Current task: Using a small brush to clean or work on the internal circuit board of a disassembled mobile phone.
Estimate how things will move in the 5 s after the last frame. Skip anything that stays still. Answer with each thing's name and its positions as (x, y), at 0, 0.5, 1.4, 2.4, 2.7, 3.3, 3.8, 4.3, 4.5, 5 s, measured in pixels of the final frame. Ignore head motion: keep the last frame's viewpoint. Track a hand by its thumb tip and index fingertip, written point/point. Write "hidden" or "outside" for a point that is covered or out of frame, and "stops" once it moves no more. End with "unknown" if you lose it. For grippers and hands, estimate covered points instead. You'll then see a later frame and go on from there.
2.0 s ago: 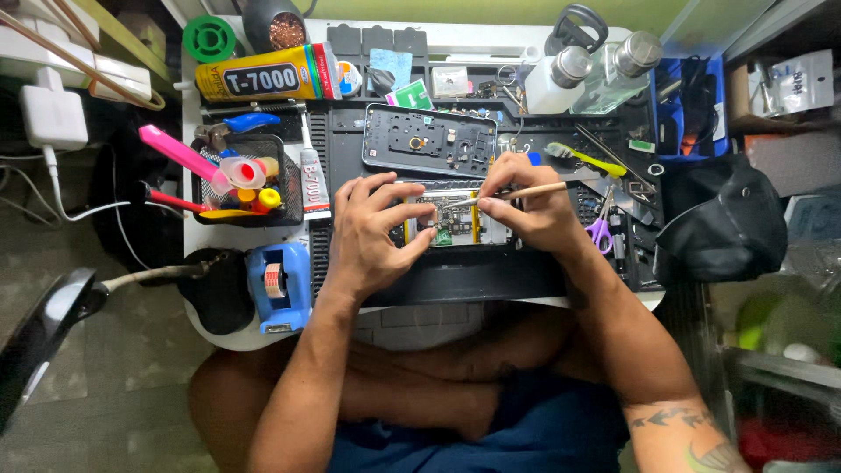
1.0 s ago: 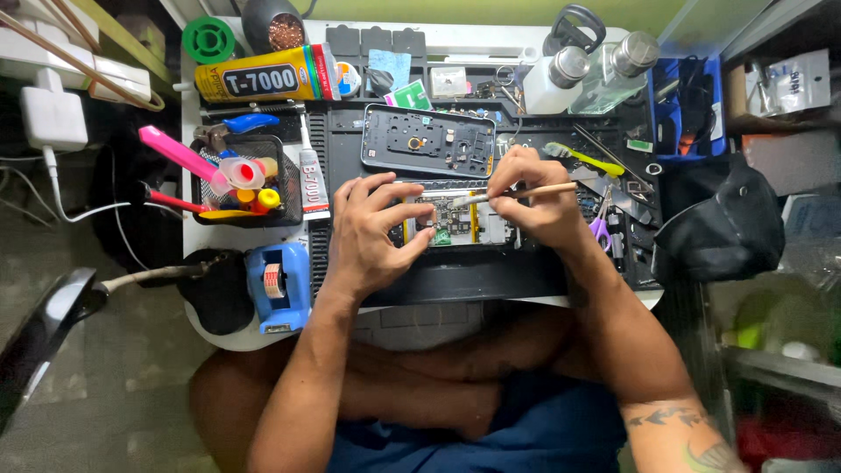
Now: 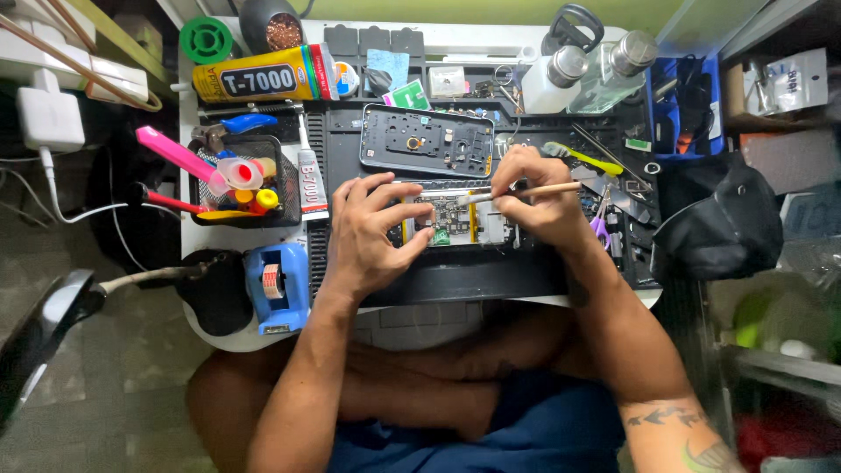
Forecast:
small wooden-handled brush: (520, 193) (523, 192) (520, 192) (513, 210) (515, 211) (519, 208) (509, 211) (526, 206) (519, 208) (516, 210)
right hand: (495, 197)/(496, 196) (496, 198)/(497, 199) (498, 194)/(499, 193) (485, 218)/(489, 223) (486, 219)/(490, 225) (490, 217)/(496, 222) (486, 214)/(491, 219) (495, 213)/(501, 218) stops

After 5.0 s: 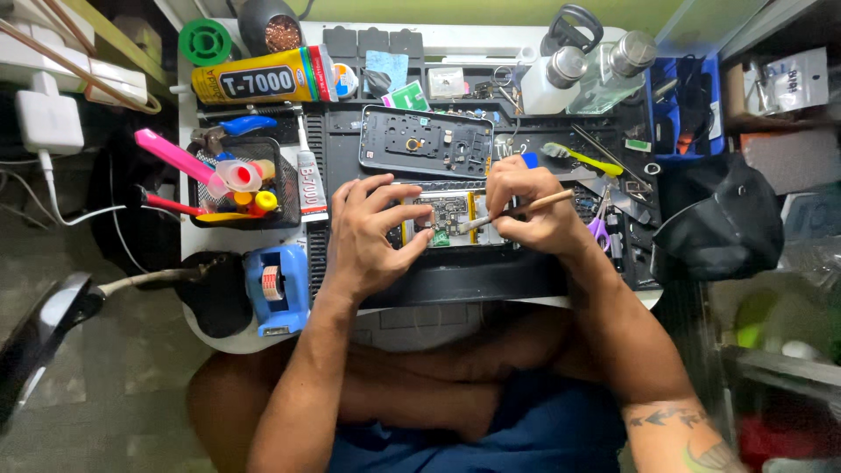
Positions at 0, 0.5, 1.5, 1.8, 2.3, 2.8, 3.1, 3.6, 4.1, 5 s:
small wooden-handled brush: (515, 212) (503, 214) (514, 205) (512, 206) (514, 209) (506, 213) (499, 217) (508, 213) (512, 216) (527, 206)
right hand: (493, 216)/(497, 219) (481, 219)/(483, 222) (488, 210)/(492, 213) (490, 208)/(491, 211) (487, 213)/(491, 215) (481, 219)/(485, 222) (474, 220)/(474, 223) (480, 221)/(483, 223) (488, 222)/(492, 225) (496, 215)/(506, 220)

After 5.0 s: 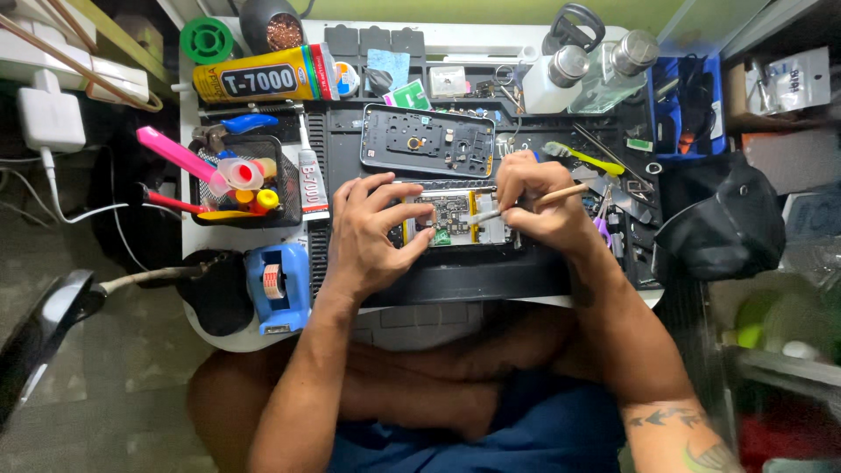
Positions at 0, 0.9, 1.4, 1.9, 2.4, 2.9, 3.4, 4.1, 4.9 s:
small wooden-handled brush: (528, 205) (505, 200) (522, 178) (529, 167) (507, 184) (494, 197) (503, 177) (473, 200) (482, 205)
phone circuit board: (443, 214) (443, 214) (445, 216) (438, 209) (397, 167) (395, 170) stops
left hand: (430, 234)/(432, 212) (429, 236)/(424, 192) (432, 237)/(425, 197) (424, 222)/(422, 202) (371, 188)/(368, 167) stops
right hand: (497, 213)/(507, 219) (480, 204)/(487, 194) (500, 179)/(506, 175) (507, 170)/(514, 164) (490, 194)/(493, 187) (482, 205)/(483, 195) (486, 192)/(491, 185) (469, 209)/(467, 202) (475, 211)/(476, 206)

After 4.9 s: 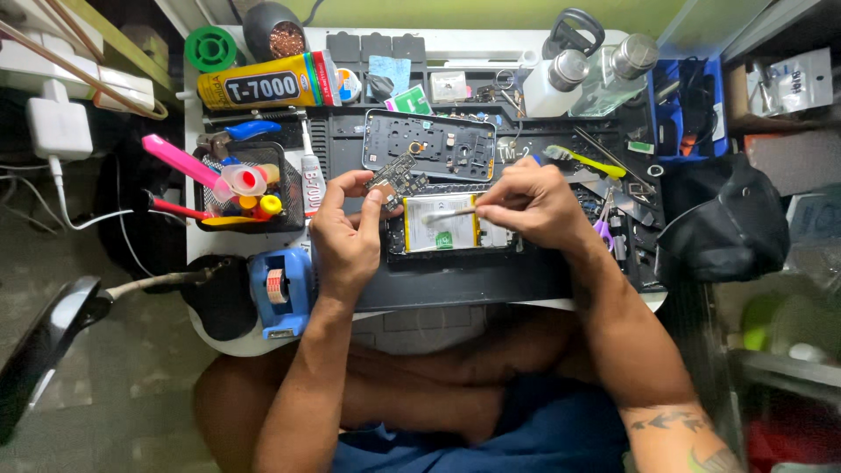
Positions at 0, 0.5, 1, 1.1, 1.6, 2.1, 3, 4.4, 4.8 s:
small wooden-handled brush: (484, 209) (496, 194) (496, 194) (481, 203) (489, 205) (477, 218) (511, 199) (529, 180) (550, 158)
phone circuit board: (396, 180) (398, 181) (396, 181) (399, 181) (398, 181) (398, 181) (402, 181) (401, 184) (422, 195)
left hand: (372, 192)/(369, 171) (375, 192)/(374, 172) (372, 194)/(371, 174) (374, 191)/(373, 171) (373, 194)/(370, 174) (374, 194)/(373, 174) (375, 195)/(375, 174) (379, 194)/(378, 176) (394, 202)/(399, 182)
right hand: (477, 216)/(477, 210) (495, 202)/(497, 194) (497, 196)/(499, 187) (487, 203)/(490, 194) (494, 209)/(493, 200) (482, 209)/(475, 205) (515, 184)/(512, 192) (532, 173)/(527, 181) (565, 150)/(560, 155)

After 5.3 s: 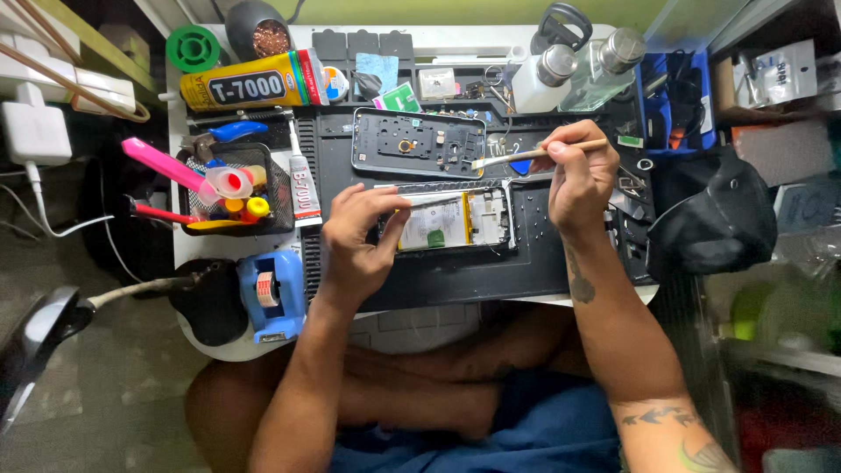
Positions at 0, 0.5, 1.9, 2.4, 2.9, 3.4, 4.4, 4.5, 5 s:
small wooden-handled brush: (540, 152) (538, 154) (523, 169) (521, 171) (519, 175) (499, 180) (509, 174) (505, 176) (498, 181)
phone circuit board: (426, 201) (436, 223) stops
left hand: (406, 212)/(409, 201) (418, 238)/(420, 238) (419, 229)/(414, 212) (421, 233)/(421, 217) (426, 239)/(421, 220) stops
right hand: (553, 143)/(549, 145) (549, 142)/(545, 144) (535, 161)/(529, 163) (529, 167)/(525, 170) (527, 169)/(522, 172) (503, 176)/(497, 179) (517, 167)/(511, 173) (512, 168)/(506, 174) (502, 176)/(496, 183)

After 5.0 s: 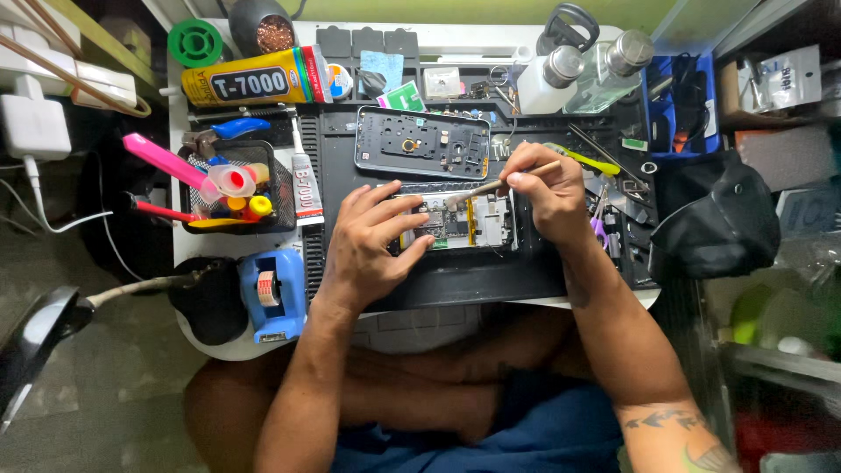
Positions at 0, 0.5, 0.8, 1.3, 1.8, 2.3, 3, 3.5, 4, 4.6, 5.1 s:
small wooden-handled brush: (503, 183) (494, 189) (500, 186) (495, 189) (491, 189) (492, 190) (496, 188) (486, 192) (500, 187) (503, 184) (493, 191)
right hand: (508, 178)/(501, 184) (500, 181)/(492, 185) (504, 179)/(495, 186) (500, 182)/(491, 186) (494, 185)/(489, 191) (496, 184)/(488, 190) (499, 181)/(492, 188) (492, 185)/(484, 188) (503, 178)/(495, 187) (511, 177)/(502, 184) (497, 183)/(489, 190)

